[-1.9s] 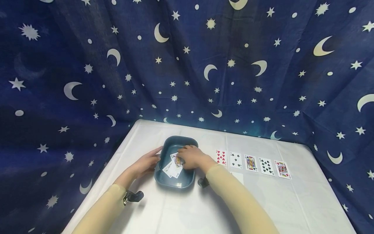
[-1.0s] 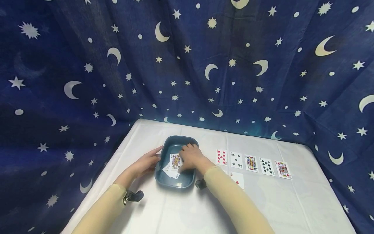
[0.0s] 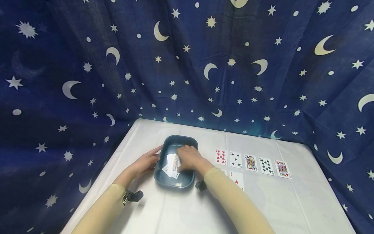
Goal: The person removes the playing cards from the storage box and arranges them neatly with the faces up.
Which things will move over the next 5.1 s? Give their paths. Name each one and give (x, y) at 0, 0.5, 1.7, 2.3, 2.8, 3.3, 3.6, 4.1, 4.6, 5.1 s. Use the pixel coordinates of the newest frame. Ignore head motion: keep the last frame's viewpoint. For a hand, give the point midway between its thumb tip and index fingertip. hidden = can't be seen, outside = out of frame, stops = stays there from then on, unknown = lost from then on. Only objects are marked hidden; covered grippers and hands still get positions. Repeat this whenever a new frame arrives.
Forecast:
queen of clubs card: (173, 162) (173, 161) (177, 157) (209, 152) (246, 169) (256, 183) stops
right hand: (178, 164) (178, 162) (182, 158) (214, 153) (251, 170) (261, 186) (261, 187) stops

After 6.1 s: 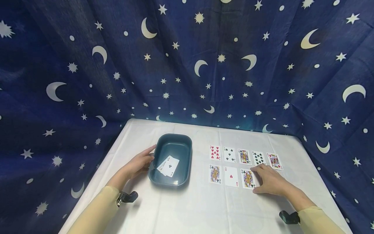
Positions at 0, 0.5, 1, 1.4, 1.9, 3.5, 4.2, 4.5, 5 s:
ace of clubs card: (170, 166) (170, 166) (170, 166) (169, 166) (169, 167) (170, 170) (170, 170) (169, 174) (170, 168)
right hand: (254, 182) (247, 168) (192, 159) (175, 168) (174, 169) (175, 171) (174, 173) (174, 175) (174, 170)

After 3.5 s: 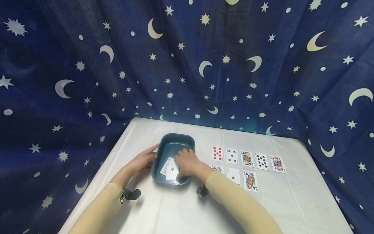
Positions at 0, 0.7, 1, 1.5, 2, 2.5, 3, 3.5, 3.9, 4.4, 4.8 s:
ace of clubs card: (172, 169) (172, 170) (171, 174) (172, 168) (171, 168) (171, 169) (170, 170) (172, 166) (171, 166) (173, 162) (202, 152)
right hand: (177, 171) (177, 172) (176, 174) (176, 170) (176, 169) (175, 171) (175, 171) (176, 167) (175, 170) (177, 164) (205, 153)

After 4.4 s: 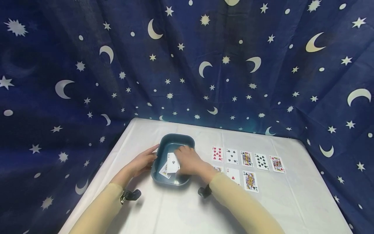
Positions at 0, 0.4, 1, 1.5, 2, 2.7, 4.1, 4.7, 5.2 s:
ace of clubs card: (173, 162) (202, 153) (259, 160) (271, 180) (270, 183) stops
right hand: (176, 164) (205, 154) (263, 162) (275, 183) (273, 186) (273, 186) (255, 164) (184, 162) (173, 170)

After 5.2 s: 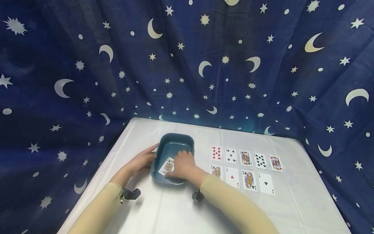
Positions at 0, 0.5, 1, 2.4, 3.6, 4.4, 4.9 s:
black king card: (168, 166) (171, 167) (172, 167) (172, 167) (174, 158) (230, 155) (273, 163)
right hand: (173, 169) (174, 168) (176, 168) (176, 170) (178, 160) (234, 156) (278, 166)

